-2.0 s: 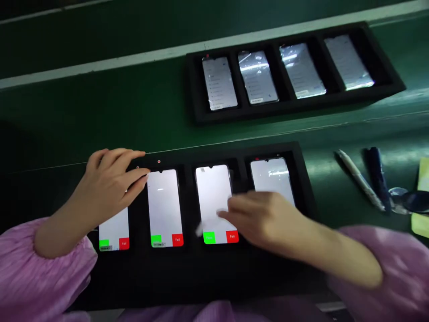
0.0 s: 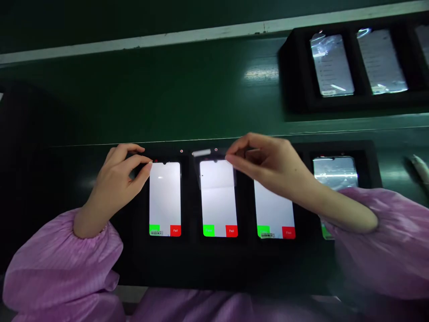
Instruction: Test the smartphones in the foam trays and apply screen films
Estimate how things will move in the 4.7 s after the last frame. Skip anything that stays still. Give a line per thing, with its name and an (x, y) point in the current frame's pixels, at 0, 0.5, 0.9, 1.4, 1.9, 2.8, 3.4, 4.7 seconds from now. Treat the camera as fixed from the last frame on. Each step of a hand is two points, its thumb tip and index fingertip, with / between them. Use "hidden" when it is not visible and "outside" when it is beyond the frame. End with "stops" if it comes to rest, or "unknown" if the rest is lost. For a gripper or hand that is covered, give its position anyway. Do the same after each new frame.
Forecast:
clear screen film with barcode label: (211, 170) (221, 164) (221, 197) (147, 215) (221, 197) stops
clear screen film with barcode label: (165, 199) (165, 199) (165, 199) (165, 199) (153, 184) (164, 150) (170, 194) (170, 194)
left hand: (149, 164)/(150, 163) (155, 168)/(154, 170) (133, 287)/(153, 291) (105, 200)/(110, 203) (130, 165)/(131, 158) (131, 167)/(133, 161) (141, 247)/(145, 231) (211, 208)/(204, 187)
right hand: (228, 159)/(230, 162) (237, 163)/(247, 164) (224, 230)/(218, 224) (176, 253)/(176, 248) (165, 181)/(163, 185) (172, 148)/(177, 149) (218, 250)/(214, 235) (359, 222)/(339, 205)

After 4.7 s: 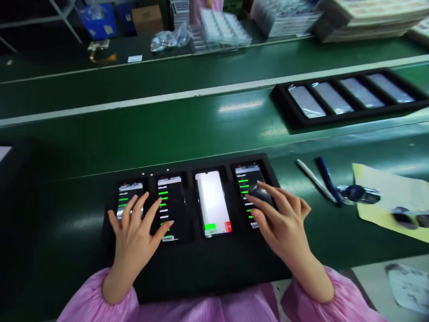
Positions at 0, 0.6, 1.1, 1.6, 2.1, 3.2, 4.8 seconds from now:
left hand: (166, 218)/(160, 201) (161, 215)/(157, 196) (146, 245)/(141, 221) (161, 240)/(159, 220) (169, 233)/(168, 213) (163, 239)/(164, 220) (115, 231)/(110, 218)
right hand: (252, 207)/(246, 199) (230, 202)/(222, 196) (237, 230)/(236, 209) (255, 197)/(252, 186) (226, 226)/(224, 204) (221, 229)/(219, 210) (271, 216)/(266, 198)

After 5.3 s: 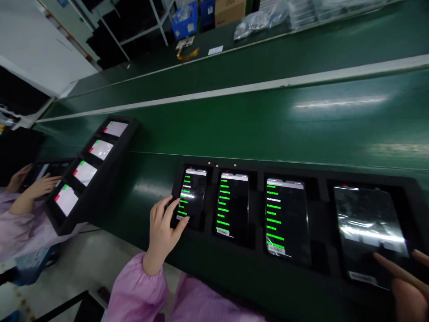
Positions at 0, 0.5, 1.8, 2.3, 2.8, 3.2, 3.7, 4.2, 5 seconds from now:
left hand: (184, 215)/(178, 200) (185, 221)/(177, 201) (184, 224)/(183, 207) (184, 221)/(185, 207) (189, 217)/(187, 205) (205, 227)/(200, 209) (225, 234)/(217, 207) (228, 243)/(227, 221) (225, 240)/(232, 223)

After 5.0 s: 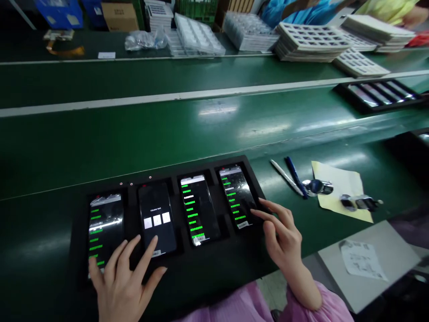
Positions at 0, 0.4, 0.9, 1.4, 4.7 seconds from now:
left hand: (157, 260)/(156, 240) (156, 261)/(156, 239) (158, 260)/(155, 240) (145, 263)/(132, 236) (72, 195)/(85, 199)
right hand: (266, 218)/(252, 211) (259, 216)/(246, 210) (257, 217)/(246, 211) (254, 223)/(242, 212) (235, 159)/(234, 156)

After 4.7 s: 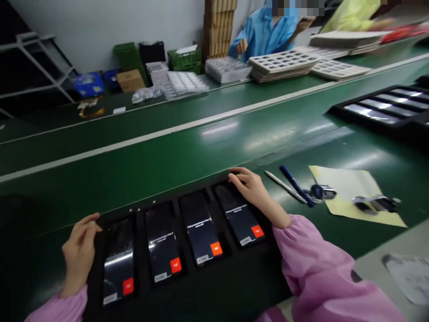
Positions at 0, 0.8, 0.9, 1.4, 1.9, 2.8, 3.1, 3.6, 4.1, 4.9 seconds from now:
left hand: (92, 225)/(101, 228) (102, 221)/(110, 225) (102, 221)/(110, 225) (101, 227)/(102, 229) (147, 213)/(150, 212) (154, 291)/(152, 274) (155, 292)/(154, 274) outside/(93, 308) outside/(87, 296) (141, 253)/(134, 236)
right hand: (227, 176)/(227, 174) (231, 174)/(230, 181) (231, 174)/(230, 181) (233, 180)/(227, 186) (193, 196)/(197, 196) (202, 275)/(200, 262) (224, 244)/(215, 241) (223, 240)/(206, 235) (245, 216)/(235, 209) (213, 227)/(205, 220)

